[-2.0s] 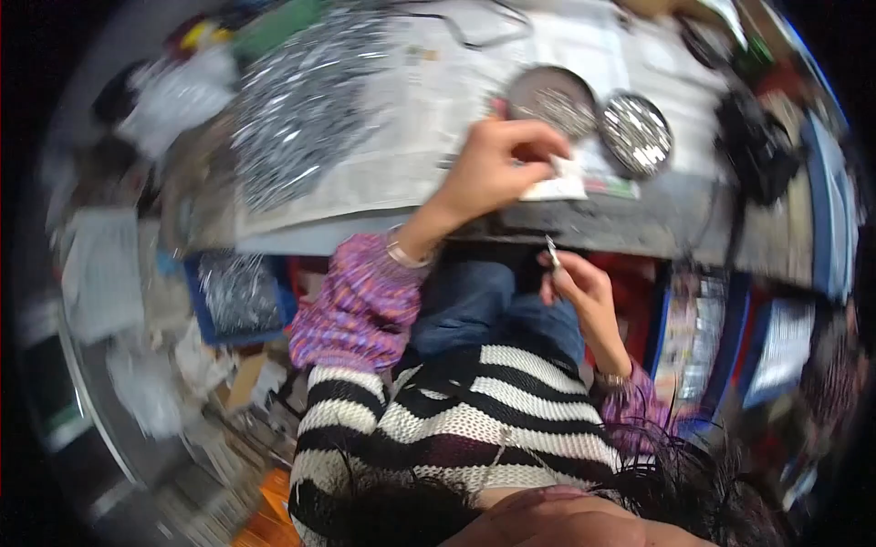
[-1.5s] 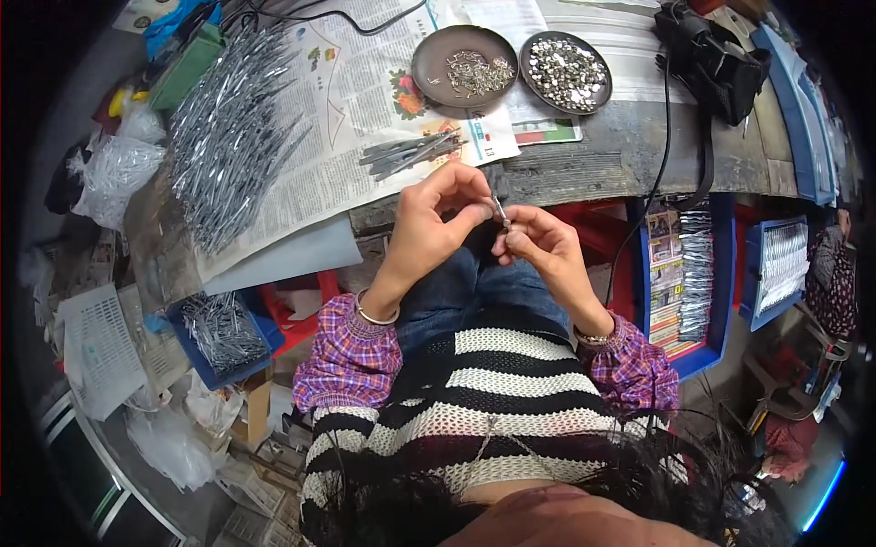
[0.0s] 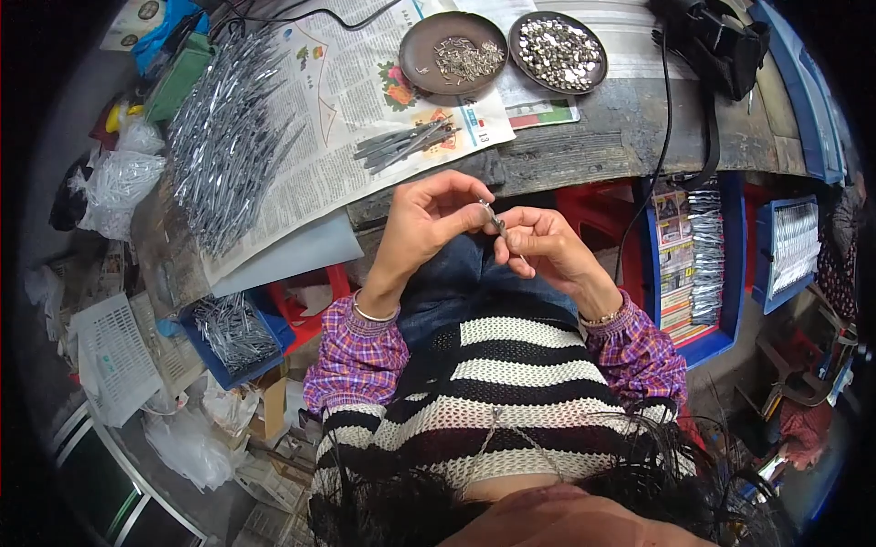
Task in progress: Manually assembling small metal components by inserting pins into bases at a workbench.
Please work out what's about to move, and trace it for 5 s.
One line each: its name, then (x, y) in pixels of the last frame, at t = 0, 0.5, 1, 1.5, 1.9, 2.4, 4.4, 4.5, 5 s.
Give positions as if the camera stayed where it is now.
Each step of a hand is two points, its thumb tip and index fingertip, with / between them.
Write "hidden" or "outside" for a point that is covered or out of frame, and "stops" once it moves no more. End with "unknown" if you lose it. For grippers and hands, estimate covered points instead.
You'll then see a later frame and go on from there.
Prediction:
slim metal tweezer piece: (498, 227) (496, 219) (464, 214) (516, 236) (513, 237) (506, 228) (504, 207) stops
left hand: (485, 213)/(486, 198) (485, 207)/(488, 203) (457, 215)/(462, 206) (504, 251)/(508, 232) (504, 250)/(510, 230) (498, 242)/(503, 223) (493, 224)/(496, 203) stops
right hand: (509, 236)/(490, 231) (514, 230)/(491, 227) (526, 238)/(511, 203) (541, 232)/(538, 184) (540, 232)/(532, 202) (544, 199)/(537, 174) (516, 207)/(526, 192) (515, 208)/(525, 193) (518, 199)/(518, 188)

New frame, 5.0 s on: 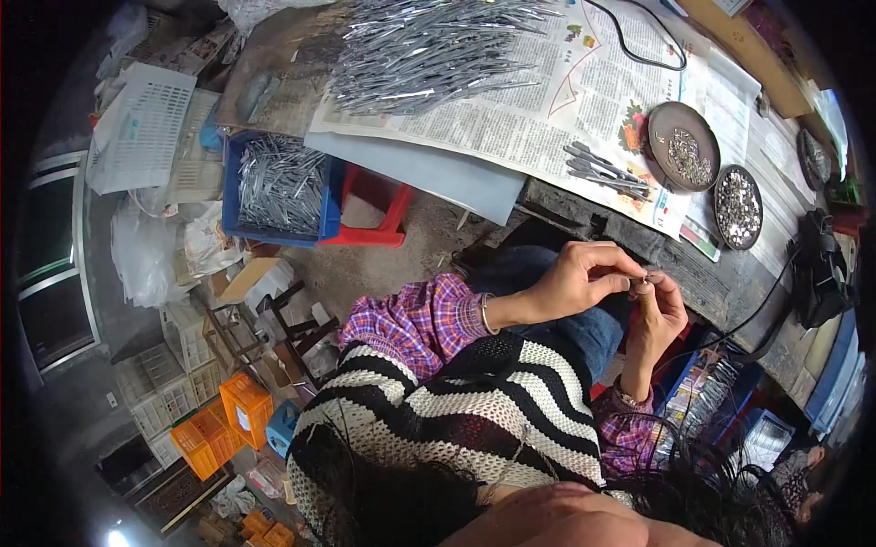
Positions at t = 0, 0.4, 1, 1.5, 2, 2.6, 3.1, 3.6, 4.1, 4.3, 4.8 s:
slim metal tweezer piece: (639, 279) (636, 280) (628, 271) (620, 273) (617, 269) (616, 281) (610, 287) (541, 233) (536, 220) (534, 214) (529, 201)
left hand: (627, 285)/(641, 275) (621, 284)/(637, 274) (611, 277)/(624, 267) (610, 278)/(619, 268) (611, 274)/(619, 262) (605, 285)/(615, 272) (589, 289)/(601, 280) (531, 219)/(536, 215) (499, 176)/(491, 176) (474, 172)/(463, 170) (525, 194)/(524, 196)
right hand: (644, 281)/(648, 273) (648, 281)/(640, 277) (641, 271)/(636, 265) (640, 274)/(644, 263) (633, 283)/(632, 274) (630, 293)/(647, 260) (621, 296)/(635, 265) (582, 311)/(580, 282) (569, 309)/(564, 289) (578, 307)/(570, 284) (573, 289)/(573, 272)

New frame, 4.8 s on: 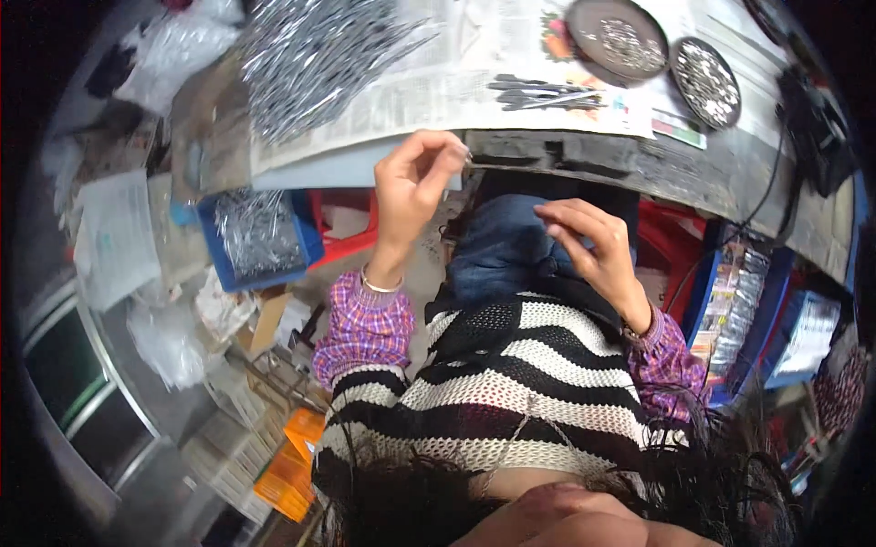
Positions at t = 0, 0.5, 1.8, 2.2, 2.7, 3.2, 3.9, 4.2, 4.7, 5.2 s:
slim metal tweezer piece: (465, 156) (542, 183) hidden hidden hidden hidden hidden hidden hidden hidden
slim metal tweezer piece: hidden hidden hidden (310, 128) (590, 200) (614, 205) (619, 198) (620, 203) (614, 204) (616, 184)
left hand: (457, 151)/(459, 152) (528, 193)/(534, 174) (311, 121)/(311, 112) (297, 131)/(298, 122) (571, 161)/(605, 142) (614, 50)/(618, 42) (621, 108)/(630, 104) (612, 158)/(622, 152) (602, 161)/(614, 157) (605, 174)/(610, 152)
right hand: (553, 230)/(546, 211) (552, 204)/(556, 193) (582, 220)/(557, 204) (580, 219)/(558, 202) (601, 193)/(559, 186) (620, 200)/(595, 177) (626, 197)/(602, 174) (621, 202)/(597, 178) (616, 202)/(593, 181) (615, 216)/(617, 178)

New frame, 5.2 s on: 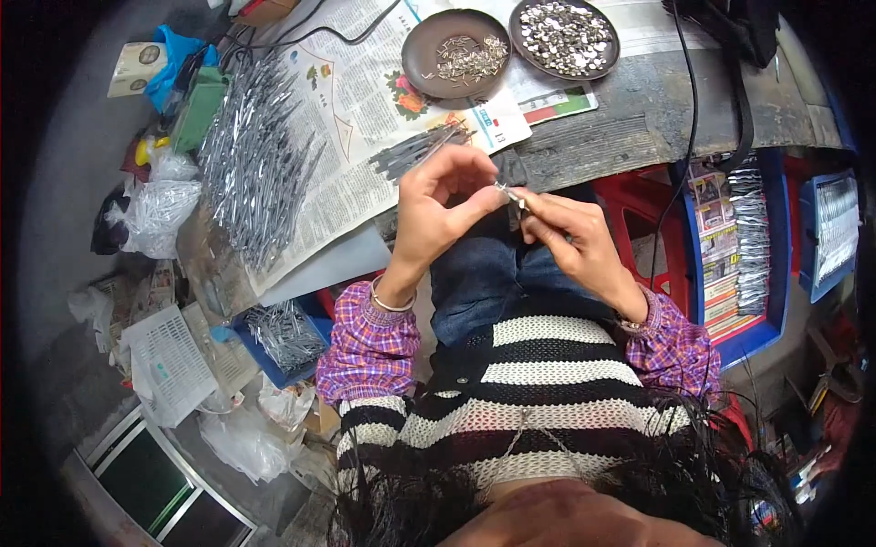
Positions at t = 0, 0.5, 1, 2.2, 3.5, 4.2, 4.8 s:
slim metal tweezer piece: (512, 197) (449, 194) (462, 195) (496, 183) (505, 199) (508, 202) (442, 203)
left hand: (496, 194)/(489, 172) (451, 196)/(455, 184) (457, 201)/(460, 192) (485, 200)/(485, 174) (496, 209)/(500, 189) (498, 210)/(503, 192) (424, 219)/(428, 206)
right hand: (529, 224)/(510, 191) (607, 107)/(595, 87) (623, 78)/(600, 55) (523, 173)/(515, 170) (514, 195)/(513, 192) (513, 186)/(517, 174) (557, 167)/(549, 172)

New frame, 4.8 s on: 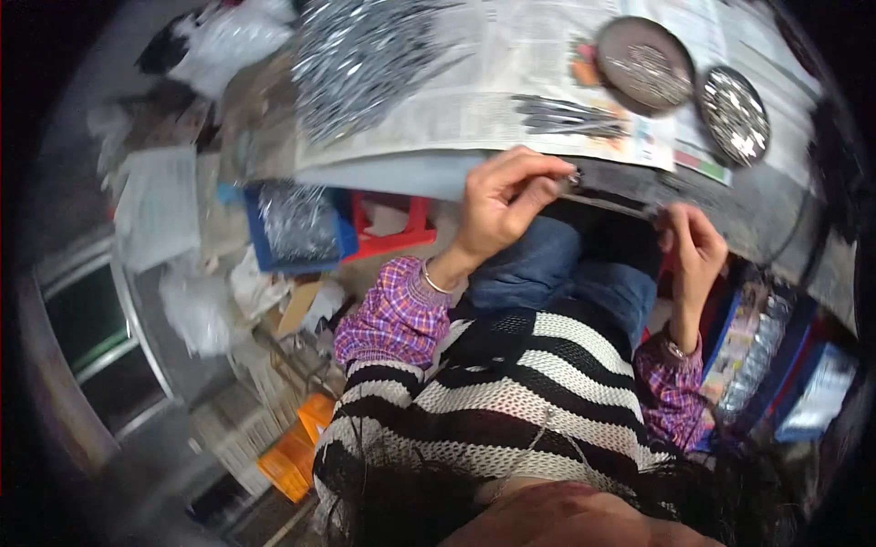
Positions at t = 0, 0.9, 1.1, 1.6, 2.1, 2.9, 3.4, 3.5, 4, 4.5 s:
slim metal tweezer piece: hidden hidden (500, 83) (563, 109) hidden hidden hidden hidden hidden hidden
slim metal tweezer piece: hidden hidden hidden hidden (439, 73) (657, 226) (671, 208) (670, 208) (659, 209) (654, 204)
left hand: (545, 183)/(555, 173) (431, 153)/(430, 153) (527, 81)/(526, 80) (550, 116)/(560, 97) (428, 84)/(426, 75) (641, 211)/(654, 205) (650, 80)/(662, 65) (649, 76)/(652, 67) (639, 67)/(644, 62) (640, 169)/(648, 162)
right hand: (674, 207)/(663, 206) (670, 199)/(657, 203) (666, 199)/(655, 204) (666, 205)/(656, 208) (673, 205)/(663, 207) (630, 227)/(624, 200) (664, 231)/(650, 208) (667, 231)/(648, 211) (663, 230)/(646, 204) (657, 225)/(641, 198)

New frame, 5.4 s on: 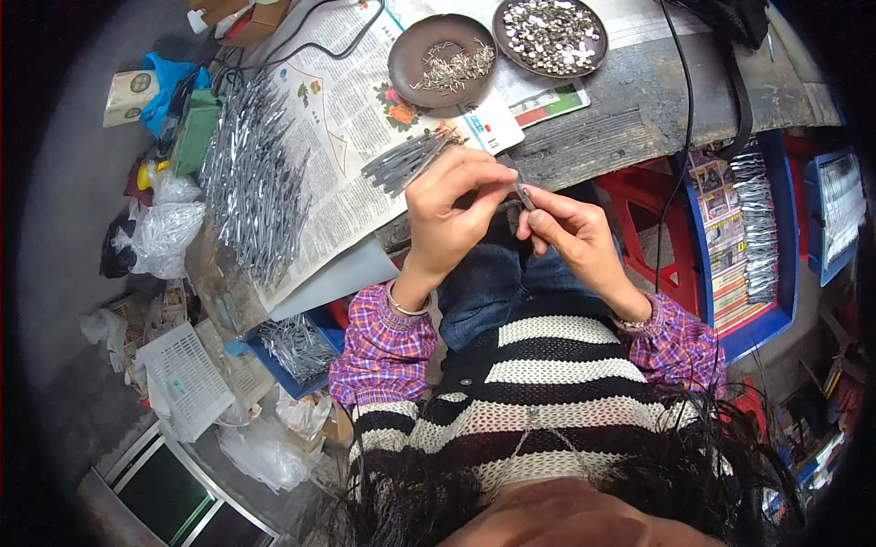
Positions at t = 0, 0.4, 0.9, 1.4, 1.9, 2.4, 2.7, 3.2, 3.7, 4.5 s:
slim metal tweezer piece: (526, 198) (516, 190) (515, 197) (468, 200) (493, 211) (509, 191) (496, 199) (503, 199) stops
left hand: (502, 182)/(505, 172) (505, 191)/(487, 164) (503, 199)/(505, 184) (466, 205)/(469, 196) (482, 197)/(479, 187) (496, 204)/(498, 180) (487, 209)/(492, 185) (494, 211)/(498, 189) (501, 214)/(506, 196) (497, 214)/(501, 196)
right hand: (531, 217)/(515, 189) (537, 223)/(522, 187) (538, 228)/(523, 192) (605, 116)/(592, 93) (593, 80)/(584, 64) (525, 197)/(524, 188) (510, 205)/(508, 198) stops

